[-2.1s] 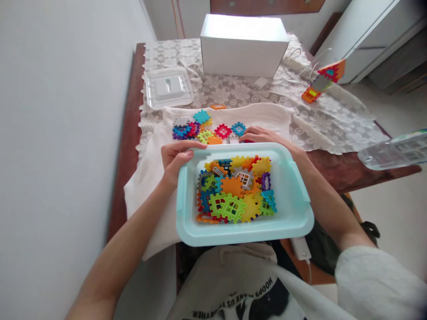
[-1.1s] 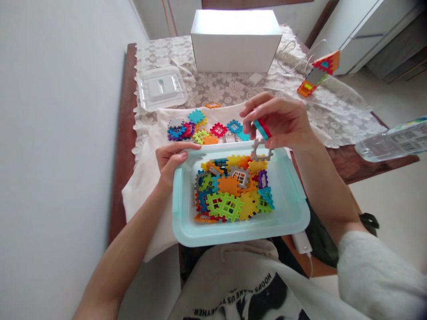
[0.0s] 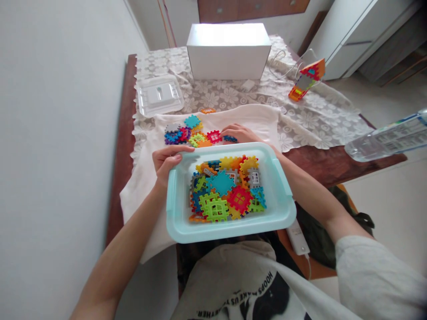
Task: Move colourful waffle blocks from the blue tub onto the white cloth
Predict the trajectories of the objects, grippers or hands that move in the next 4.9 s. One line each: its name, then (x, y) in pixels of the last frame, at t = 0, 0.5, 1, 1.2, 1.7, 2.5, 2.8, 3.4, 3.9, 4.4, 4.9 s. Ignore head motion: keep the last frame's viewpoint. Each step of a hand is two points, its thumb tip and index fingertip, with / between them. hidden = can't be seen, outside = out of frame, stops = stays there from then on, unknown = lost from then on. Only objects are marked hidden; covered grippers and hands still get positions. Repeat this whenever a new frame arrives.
blue window waffle block: (230, 139) (233, 136) (232, 135) (233, 135) (230, 135) (236, 132) (233, 136) (233, 136) (234, 137) stops
right hand: (224, 143)/(218, 140) (228, 145)/(225, 133) (227, 142)/(222, 132) (228, 143)/(223, 131) (229, 134)/(229, 130) (231, 134)/(223, 122) (227, 138)/(227, 133) (225, 144)/(225, 123) (229, 144)/(224, 135) (232, 150)/(225, 138) (234, 148)/(224, 135)

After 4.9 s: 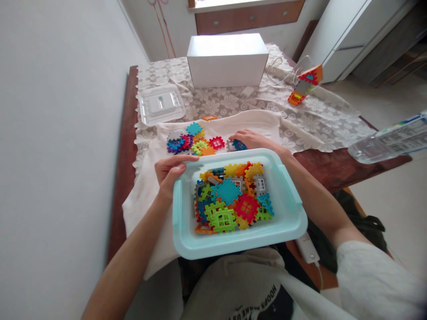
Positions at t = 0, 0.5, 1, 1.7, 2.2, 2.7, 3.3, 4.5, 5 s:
blue window waffle block: (239, 145) (237, 135) (233, 139) (235, 145) (234, 140) (238, 141) (242, 142) (243, 133) (245, 193)
grey window waffle block: (232, 145) (232, 134) (229, 139) hidden hidden hidden (237, 138) (239, 127) (233, 217)
crimson window waffle block: (217, 142) (217, 142) (217, 142) (217, 142) (217, 142) (217, 144) (227, 136) (233, 121) (228, 196)
right hand: (237, 154)/(227, 141) (233, 143)/(225, 126) (232, 147)/(222, 134) (233, 150)/(223, 144) (230, 146)/(225, 136) (224, 155)/(218, 152) (235, 150)/(231, 135) (239, 126)/(236, 120) (242, 121)/(220, 128)

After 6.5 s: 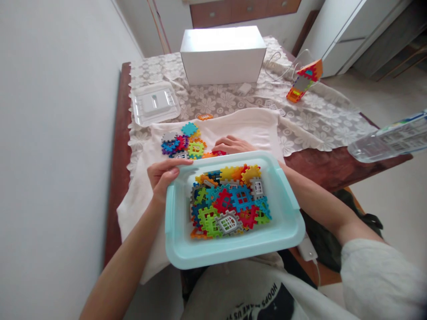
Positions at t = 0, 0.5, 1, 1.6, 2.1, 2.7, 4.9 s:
teal waffle block: hidden hidden hidden (236, 149) (230, 142) (232, 145) (263, 217)
red window waffle block: (219, 153) (220, 152) (225, 147) stops
orange waffle block: (208, 156) (208, 156) (208, 156) (208, 156) (208, 156) (208, 156) (228, 150)
right hand: (220, 163)/(214, 158) (218, 163)/(216, 159) (221, 155)/(217, 145) (230, 158)/(217, 139) (226, 151)/(224, 142) (229, 155)/(223, 143) (225, 157)/(222, 150)

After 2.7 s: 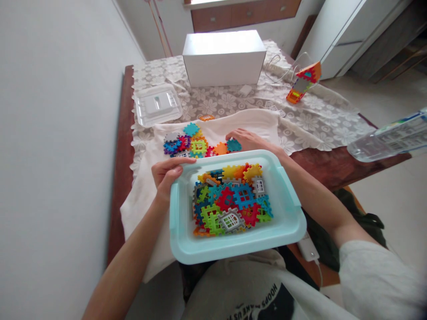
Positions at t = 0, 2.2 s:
teal waffle block: (234, 145) (265, 213)
orange waffle block: (222, 148) (231, 149)

